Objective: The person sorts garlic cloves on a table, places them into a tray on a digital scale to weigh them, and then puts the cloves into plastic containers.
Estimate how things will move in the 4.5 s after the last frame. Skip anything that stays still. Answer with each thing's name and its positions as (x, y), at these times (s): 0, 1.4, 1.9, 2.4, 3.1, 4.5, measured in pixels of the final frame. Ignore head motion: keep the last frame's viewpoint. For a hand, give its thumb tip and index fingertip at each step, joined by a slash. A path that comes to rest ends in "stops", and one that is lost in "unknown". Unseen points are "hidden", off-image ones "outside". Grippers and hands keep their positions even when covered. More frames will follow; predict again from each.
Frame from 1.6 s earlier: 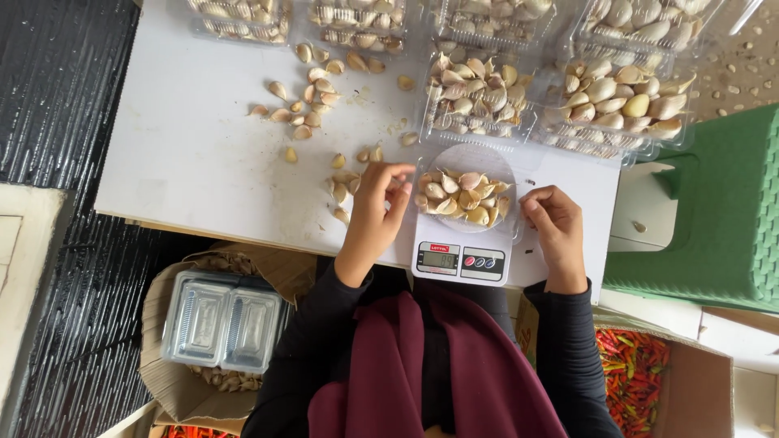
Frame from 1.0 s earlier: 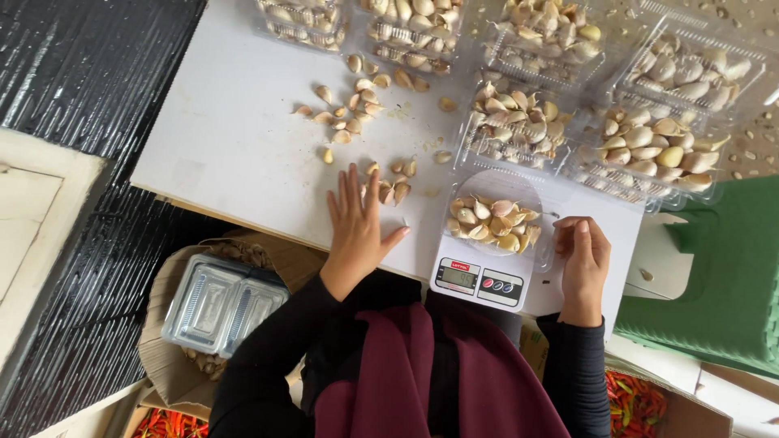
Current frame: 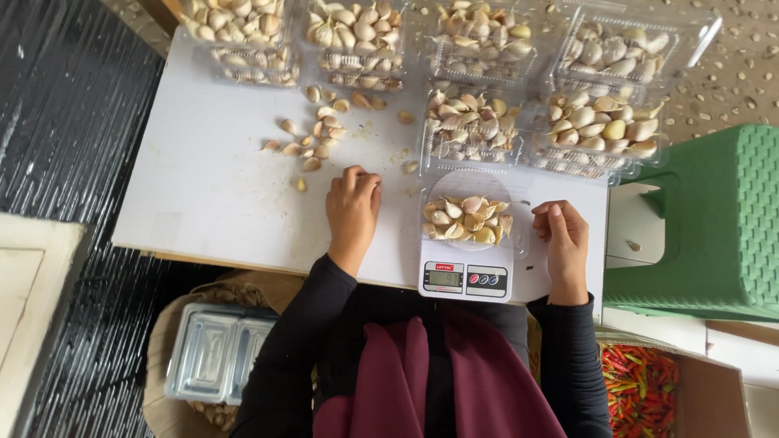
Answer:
small handful of garlic cloves: (354, 187) (359, 218) (359, 218) (359, 218) (359, 218) (350, 217)
left hand: (376, 191)/(376, 186) (448, 217)/(453, 212) (450, 209)/(461, 203) (470, 219)/(476, 209) (472, 218)/(485, 187) (375, 254)/(334, 193)

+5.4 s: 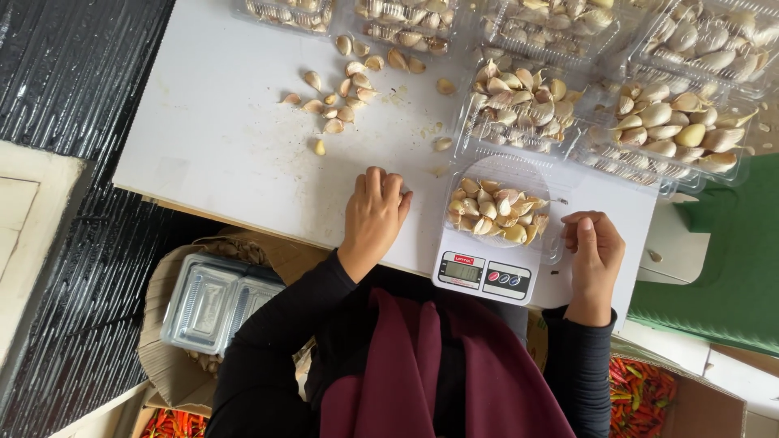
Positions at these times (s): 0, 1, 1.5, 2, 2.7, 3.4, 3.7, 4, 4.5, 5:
small handful of garlic cloves: (380, 191) (384, 194) (461, 188) (546, 187) (545, 188) (536, 187) (533, 188) (533, 192) hidden hidden
left hand: (406, 197)/(395, 190) (400, 194)/(395, 190) (486, 191)/(474, 186) (563, 200)/(563, 189) (550, 193)/(554, 191) (542, 197)/(556, 185) (539, 197)/(553, 183) (545, 191)/(557, 178) (584, 199)/(593, 189) (571, 183)/(589, 168)

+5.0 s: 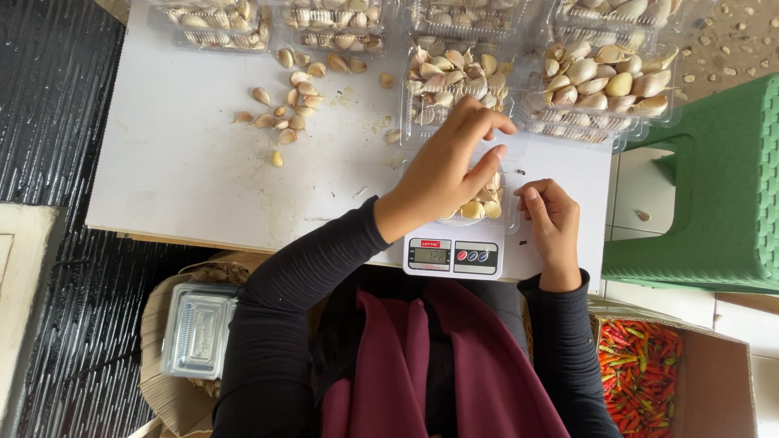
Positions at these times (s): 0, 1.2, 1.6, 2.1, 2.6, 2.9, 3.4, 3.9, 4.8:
left hand: (500, 148)/(512, 130) (448, 216)/(452, 206) (468, 225)/(471, 214) (459, 216)/(476, 208) (475, 219)/(488, 208) (494, 217)/(503, 212) (500, 224)/(498, 223) (457, 179)/(475, 160) (442, 194)/(456, 176)

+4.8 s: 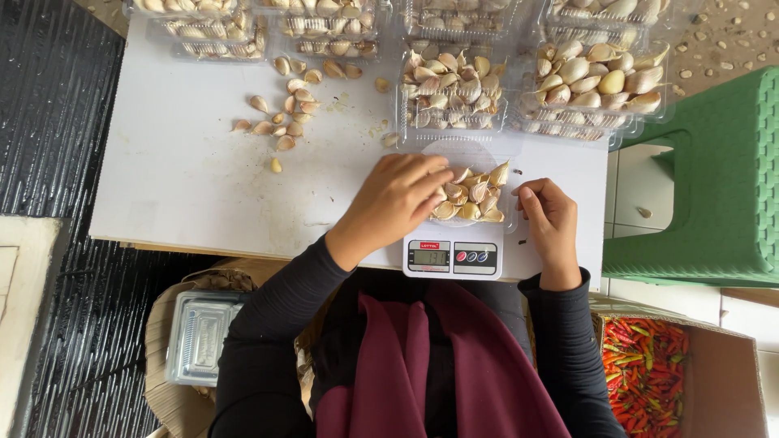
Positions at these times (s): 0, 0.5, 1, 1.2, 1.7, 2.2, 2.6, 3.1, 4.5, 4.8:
single pale garlic clove: hidden (345, 234) (362, 207) (401, 183) (407, 171) (407, 171) (407, 171) (407, 171) hidden hidden
bunch of loose garlic cloves: (281, 119) (281, 119) (281, 119) (281, 119) (281, 119) (281, 119) (284, 123) (344, 153) (417, 151) (413, 147)
left hand: (438, 195)/(451, 176) (339, 247)/(339, 222) (360, 214)/(360, 202) (400, 189)/(397, 176) (371, 170)/(361, 150) (306, 136)/(271, 112) (309, 124)/(261, 89) (355, 164)/(353, 159) (441, 153)/(441, 151) (432, 144)/(437, 141)

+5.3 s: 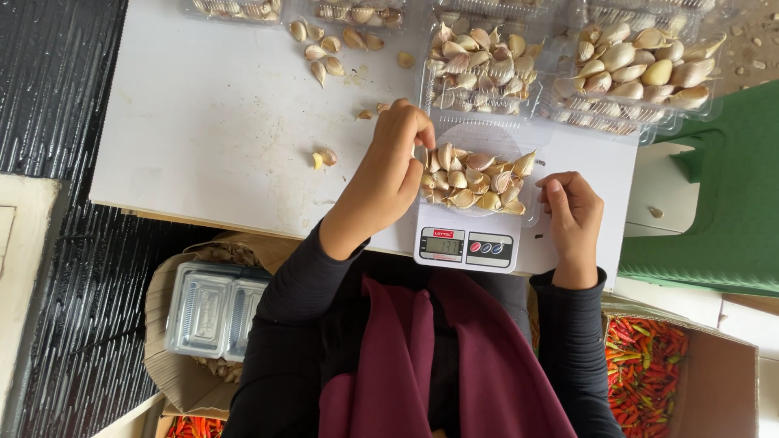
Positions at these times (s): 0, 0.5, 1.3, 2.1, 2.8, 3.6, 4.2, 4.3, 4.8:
clear clamshell container of garlic: (476, 180) (476, 180) (476, 180) (478, 177) (524, 86) outside (501, 16) (499, 18) (495, 20)
bunch of loose garlic cloves: (422, 148) (443, 157) hidden hidden hidden hidden hidden hidden hidden
left hand: (401, 166)/(431, 146) (425, 172)/(458, 147) (420, 153)/(405, 106) (434, 189)/(420, 157) (442, 66)/(452, 40) (466, 47)/(467, 45) (432, 27)/(424, 0) (429, 28)/outside (435, 23)/outside
right hand: (554, 178)/(541, 186) (553, 177)/(542, 186) (564, 194)/(557, 151) (552, 197)/(542, 163) (592, 107)/(604, 79) outside (566, 16)/outside (565, 25)/outside (549, 22)/outside

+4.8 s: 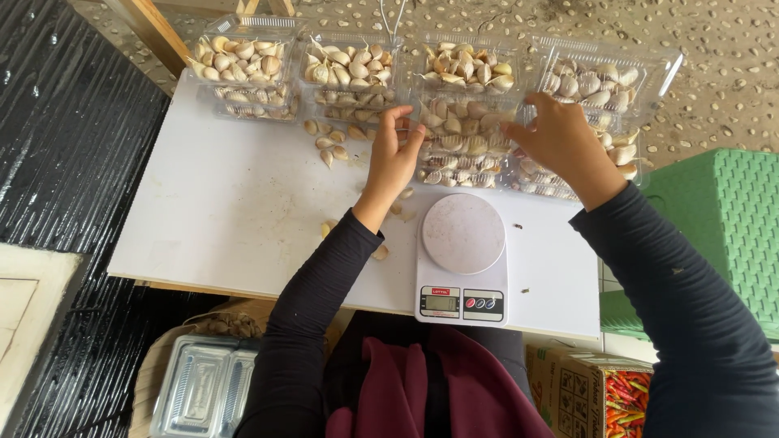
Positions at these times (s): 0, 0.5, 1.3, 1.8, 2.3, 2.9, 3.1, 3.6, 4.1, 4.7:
empty clear clamshell container: (207, 387) (207, 387) (207, 387) (207, 387) (207, 387) (208, 394) (209, 392) (206, 396) (196, 343) (453, 226)
left hand: (421, 129)/(410, 111) (424, 129)/(411, 111) (401, 130)/(396, 113) (241, 380)/(218, 367) (272, 389)/(261, 387) (242, 400)/(245, 402) (247, 396)/(244, 397) (210, 425)/(215, 415) (239, 394)/(246, 373) (406, 255)/(422, 248)
right hand: (506, 129)/(529, 106) (517, 122)/(529, 106) (522, 122)/(546, 79) (313, 430)/(287, 400) (277, 406)/(264, 381) (274, 406)/(247, 367) (266, 405)/(259, 382) (264, 401)/(264, 374) (253, 360)/(220, 340) (508, 237)/(518, 210)

